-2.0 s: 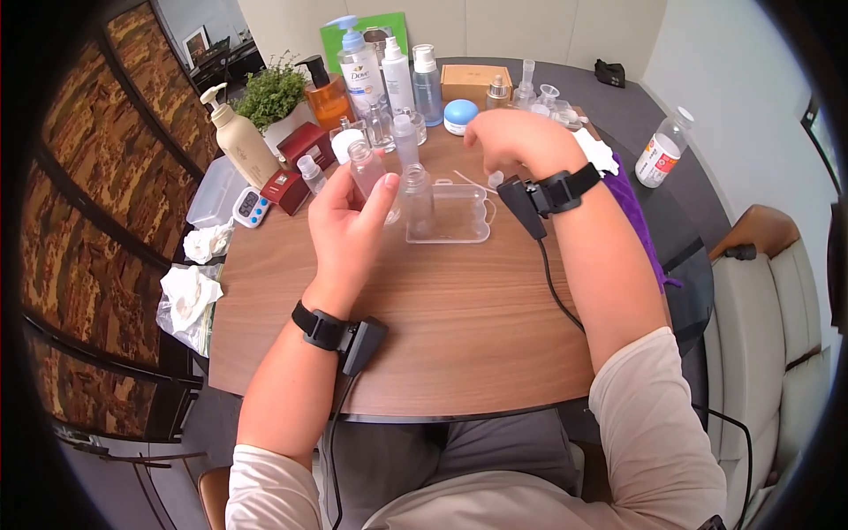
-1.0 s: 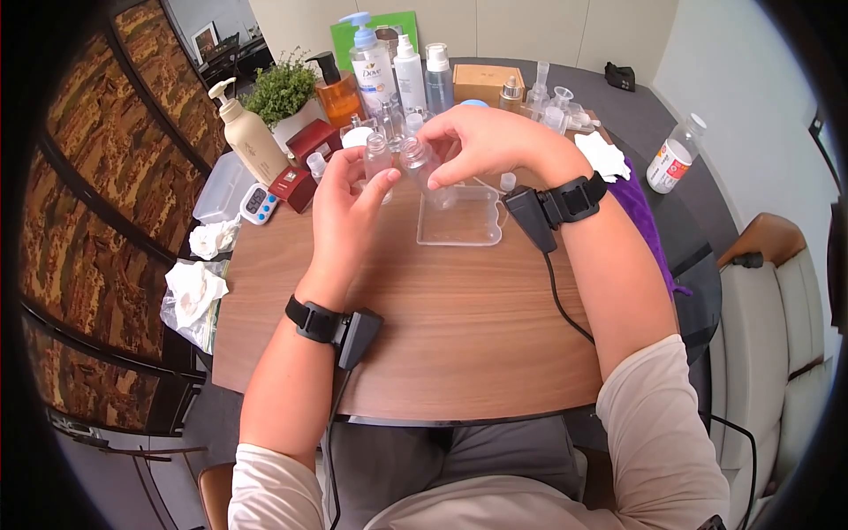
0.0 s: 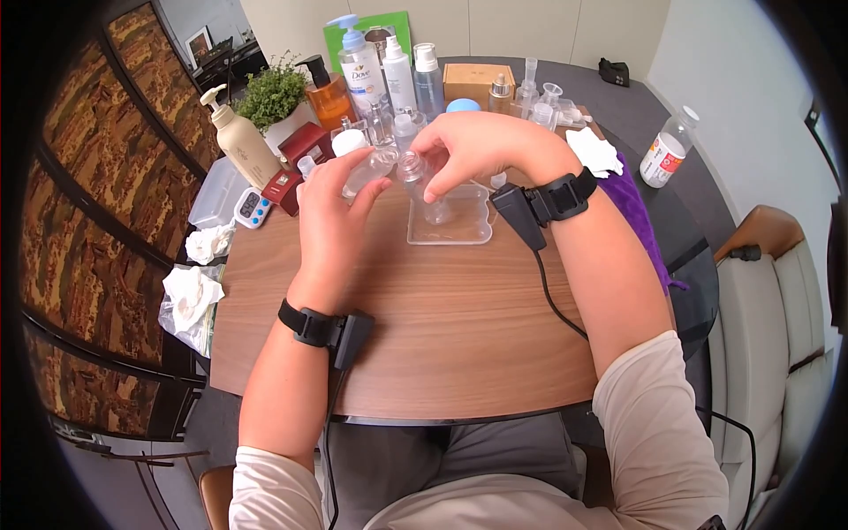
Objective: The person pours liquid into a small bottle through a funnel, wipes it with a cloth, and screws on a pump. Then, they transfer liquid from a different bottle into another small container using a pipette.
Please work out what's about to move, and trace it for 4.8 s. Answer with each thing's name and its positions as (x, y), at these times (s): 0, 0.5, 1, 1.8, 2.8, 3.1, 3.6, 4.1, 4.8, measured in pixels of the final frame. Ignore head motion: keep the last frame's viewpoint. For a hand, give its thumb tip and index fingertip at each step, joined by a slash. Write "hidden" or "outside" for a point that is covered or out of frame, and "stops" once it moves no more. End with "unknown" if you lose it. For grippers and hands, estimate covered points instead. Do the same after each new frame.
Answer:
left hand: (384, 183)/(367, 153) (375, 180)/(365, 148) (372, 180)/(364, 147) (370, 181)/(364, 146) (369, 182)/(365, 147) (368, 182)/(364, 147) (364, 182)/(365, 146) stops

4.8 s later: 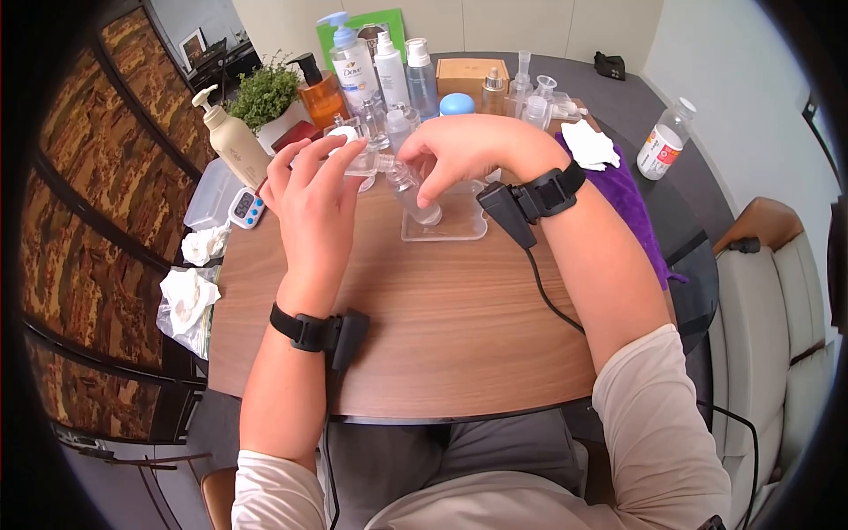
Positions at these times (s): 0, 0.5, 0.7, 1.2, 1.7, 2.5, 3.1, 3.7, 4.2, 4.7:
small clear plastic bottle: (363, 163) (365, 162) (365, 163) (366, 162) (368, 160) (373, 158) (394, 148) (412, 142) (416, 141) (404, 150)
small clear plastic bottle: (415, 193) (417, 193) (415, 193) (415, 192) (416, 193) (420, 191) (435, 192) stops

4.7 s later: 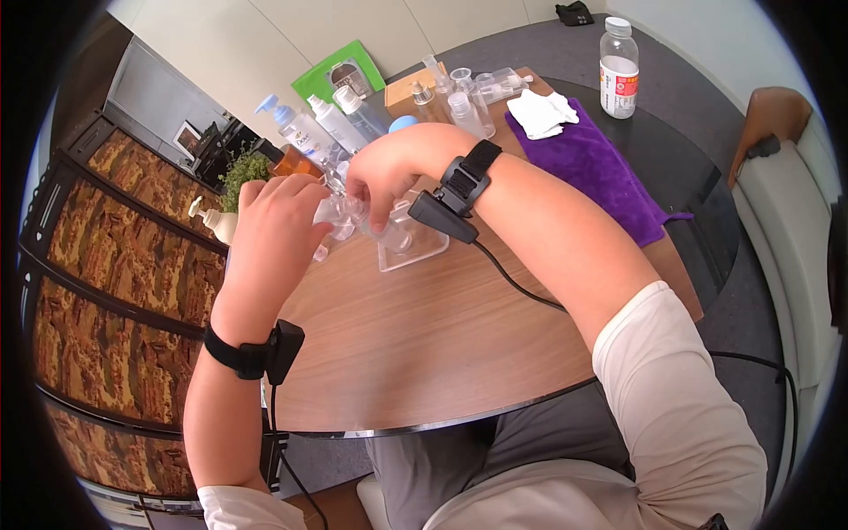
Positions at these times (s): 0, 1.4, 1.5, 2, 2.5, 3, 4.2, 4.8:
small clear plastic bottle: (329, 209) (327, 212) (326, 213) (322, 212) (321, 213) (321, 212) (286, 208) (307, 199)
small clear funnel: (461, 78) (461, 78) hidden hidden hidden hidden (347, 200) (349, 203)
left hand: (325, 224)/(324, 193) (323, 227)/(326, 195) (323, 229)/(326, 197) (322, 230)/(325, 195) (324, 230)/(324, 198) (324, 230)/(323, 198) (296, 224)/(287, 193) (322, 213)/(305, 183)
right hand: (380, 229)/(371, 205) (385, 220)/(367, 191) (364, 167)/(347, 145) (443, 81)/(459, 67) (463, 67)/(460, 69) (457, 65)/(454, 63) (349, 189)/(348, 183) (353, 191)/(353, 186)

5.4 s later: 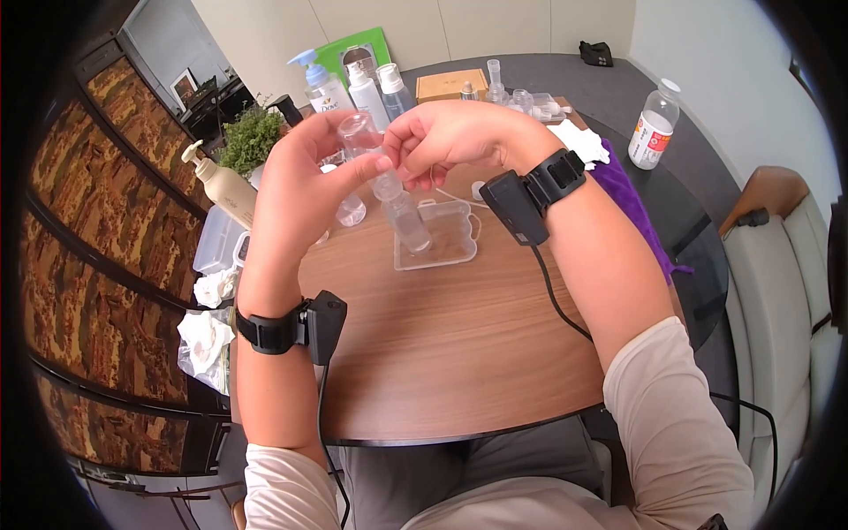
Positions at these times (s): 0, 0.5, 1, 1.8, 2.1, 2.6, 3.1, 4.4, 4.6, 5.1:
left hand: (383, 166)/(361, 115) (385, 149)/(358, 116) (376, 151)/(359, 111) (372, 140)/(358, 111) (372, 142)/(358, 115) (376, 151)/(352, 114) (388, 148)/(368, 114) (380, 159)/(363, 114) (378, 159)/(361, 118) (374, 154)/(360, 120)

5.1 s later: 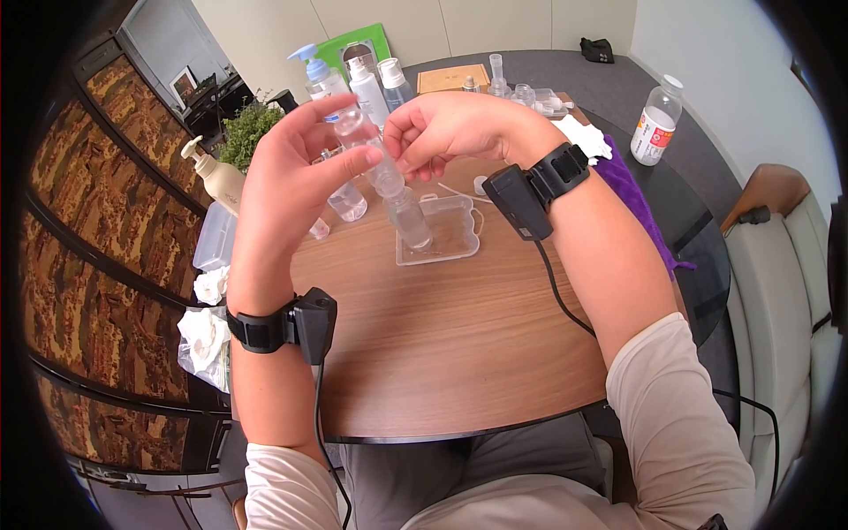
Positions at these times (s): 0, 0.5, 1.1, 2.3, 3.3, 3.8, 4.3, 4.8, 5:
small clear plastic bottle: (362, 139) (358, 141) (358, 140) (356, 213) (399, 252) (388, 241) (370, 241) (361, 244) (362, 242)
small translucent screw cap: (480, 185) (480, 185) (480, 185) hidden hidden (362, 191) (357, 209) (351, 200) (360, 203)
left hand: (376, 147)/(362, 113) (375, 156)/(357, 113) (371, 157)/(350, 108) (350, 257)/(351, 228) (390, 296)/(400, 269) (381, 288)/(394, 258) (367, 272)/(391, 241) (364, 253)/(391, 229) (359, 249)/(393, 230)
right hand: (400, 171)/(399, 165) (401, 170)/(396, 164) (400, 171)/(399, 163) (404, 168)/(399, 162) (491, 176)/(477, 170) (401, 182)/(386, 172) (383, 207)/(372, 197) (369, 202)/(344, 172) (362, 202)/(334, 172)

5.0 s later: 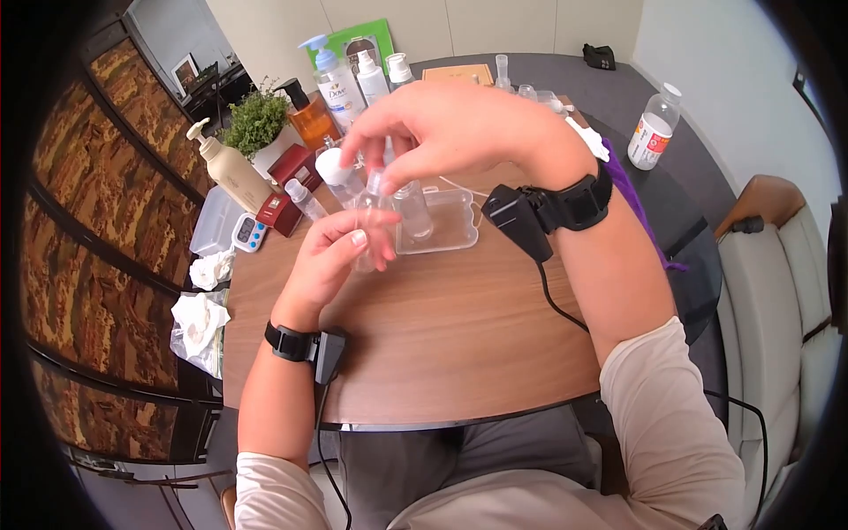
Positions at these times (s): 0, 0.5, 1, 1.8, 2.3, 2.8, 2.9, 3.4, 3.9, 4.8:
small clear plastic bottle: (367, 227) (347, 220) (343, 219) (345, 194) (432, 115) (428, 135) (423, 139) (426, 139) stops
small translucent screw cap: (376, 182) (359, 168) (357, 178) (339, 165) (427, 92) (427, 115) stops
left hand: (366, 232)/(397, 217) (320, 200)/(382, 206) (321, 192)/(376, 203) (323, 208)/(356, 181) (336, 196)/(359, 182) (350, 200)/(374, 188) (351, 200)/(374, 190) (352, 199)/(376, 191) (358, 202)/(379, 194) (374, 209)/(383, 219)
right hand: (373, 185)/(345, 156) (366, 177)/(355, 168) (337, 166)/(343, 162) (322, 160)/(331, 153) (429, 94)/(415, 90) (428, 122)/(422, 120) (426, 123)/(421, 121) (423, 129)/(413, 112) (431, 124)/(416, 106) (422, 84)/(412, 73)

